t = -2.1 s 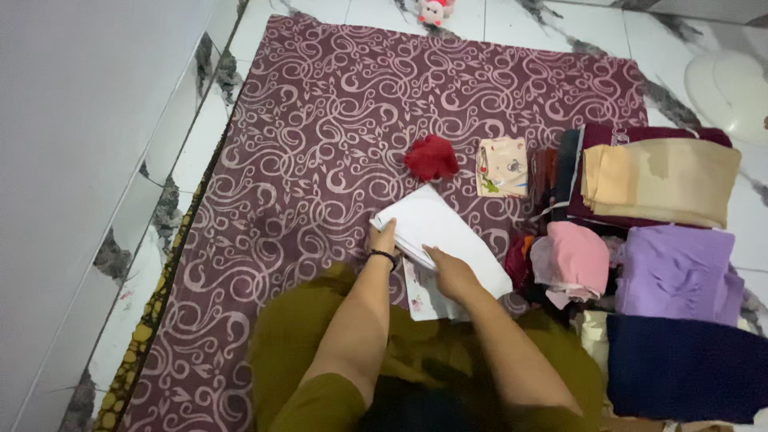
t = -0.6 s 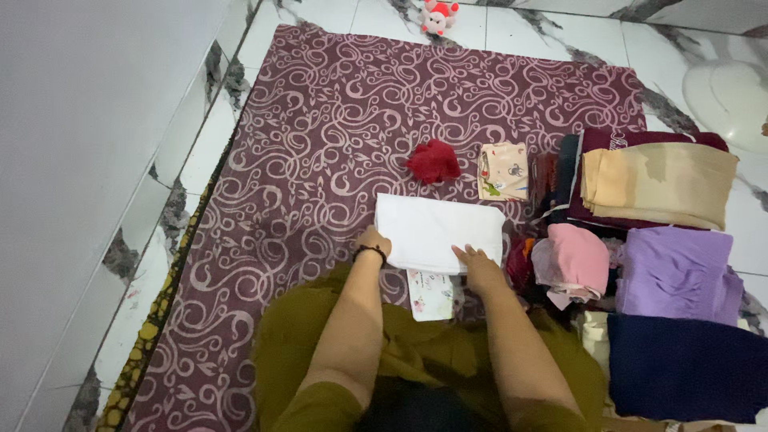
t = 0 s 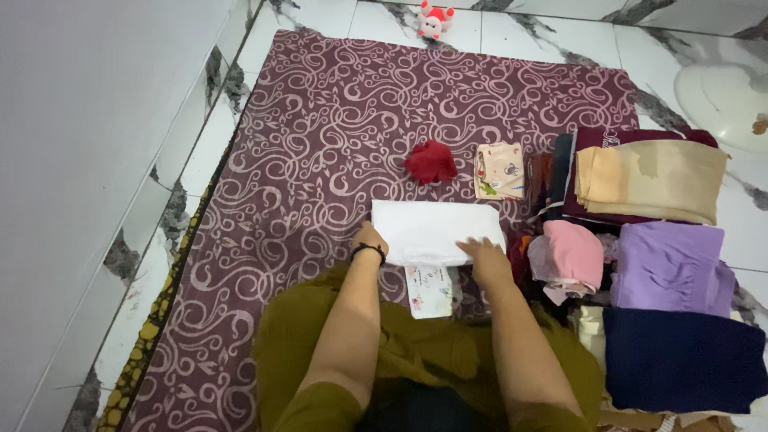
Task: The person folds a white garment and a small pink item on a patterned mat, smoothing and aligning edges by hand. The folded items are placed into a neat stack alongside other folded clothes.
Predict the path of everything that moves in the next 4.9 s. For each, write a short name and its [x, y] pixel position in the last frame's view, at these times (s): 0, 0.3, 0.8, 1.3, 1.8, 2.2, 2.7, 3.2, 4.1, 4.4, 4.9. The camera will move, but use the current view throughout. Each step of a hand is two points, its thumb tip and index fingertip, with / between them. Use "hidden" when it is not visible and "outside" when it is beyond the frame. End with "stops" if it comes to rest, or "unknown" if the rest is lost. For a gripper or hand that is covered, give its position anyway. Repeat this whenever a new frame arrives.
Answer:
white garment: [437, 233] [435, 248] [435, 246] [433, 246] [433, 246] [432, 244] [434, 248] [432, 244] [431, 222] [427, 213] [422, 246]
left hand: [378, 241]/[368, 228] [383, 247]/[371, 232] [424, 251]/[417, 226] [406, 242]/[389, 220] [406, 241]/[390, 218] [407, 240]/[389, 219] [446, 264]/[451, 241] [401, 227]/[381, 208] [398, 195]/[408, 204] [383, 190]/[396, 190] [402, 230]/[382, 211]
right hand: [481, 260]/[459, 243] [476, 282]/[459, 263] [428, 246]/[425, 227] [444, 233]/[448, 213] [453, 224]/[456, 205] [463, 229]/[487, 213] [462, 231]/[487, 215] [461, 230]/[486, 215] [446, 222]/[440, 204] [434, 255]/[405, 241] [446, 258]/[456, 234]

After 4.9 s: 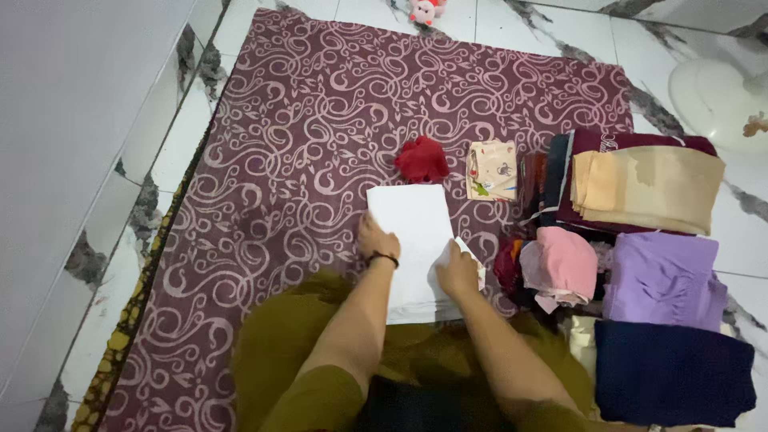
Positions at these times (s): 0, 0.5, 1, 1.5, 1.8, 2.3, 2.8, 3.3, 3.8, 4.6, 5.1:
white garment: [415, 252] [412, 251] [412, 254] [412, 259] [410, 257] [389, 258] [376, 252] [406, 236] [409, 246] [409, 246] [370, 244]
left hand: [394, 234]/[373, 214] [417, 251]/[406, 223] [409, 247]/[403, 223] [418, 250]/[404, 232] [424, 243]/[410, 234] [349, 221]/[350, 222] [324, 221]/[321, 216] [336, 217]/[336, 211] [337, 239]/[322, 221] [391, 241]/[399, 232] [238, 238]/[257, 206]
right hand: [439, 266]/[451, 240] [432, 257]/[436, 233] [427, 252]/[439, 228] [436, 262]/[456, 249] [425, 265]/[437, 240] [437, 276]/[448, 266] [426, 266]/[434, 253] [473, 250]/[478, 223] [485, 272]/[494, 242] [428, 289]/[448, 245] [428, 288]/[446, 245]

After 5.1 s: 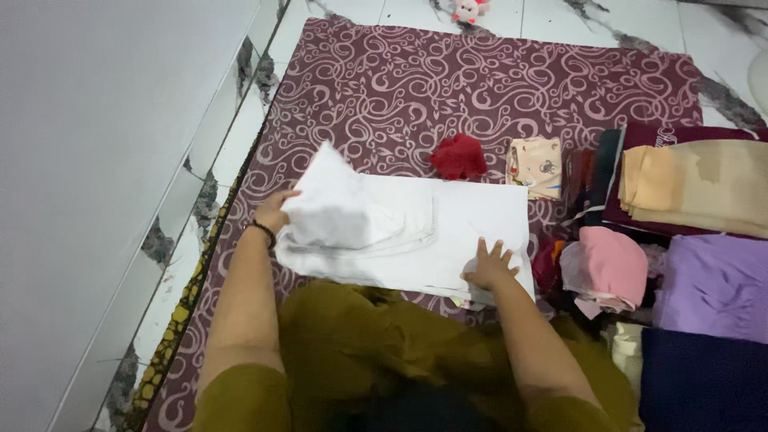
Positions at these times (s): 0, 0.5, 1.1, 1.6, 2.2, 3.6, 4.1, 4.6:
white garment: [406, 233] [408, 236] [444, 236] [448, 241] [482, 232] [481, 243] [735, 92] [710, 164]
white floral card: [468, 304] [468, 304] [468, 304] [468, 304] [468, 304] hidden [484, 264] [480, 265]
left hand: [286, 221]/[303, 193] [306, 224]/[304, 217] [442, 236]/[430, 206] [390, 233]/[366, 220] [490, 217]/[484, 201] [446, 231]/[448, 238] [469, 280]/[458, 242] [465, 279]/[455, 241]
right hand: [462, 279]/[483, 238] [463, 280]/[483, 239] [462, 281]/[483, 239] [462, 282]/[483, 240] [517, 224]/[504, 226] [504, 237]/[495, 231] [688, 146]/[706, 122] [669, 182]/[705, 180]

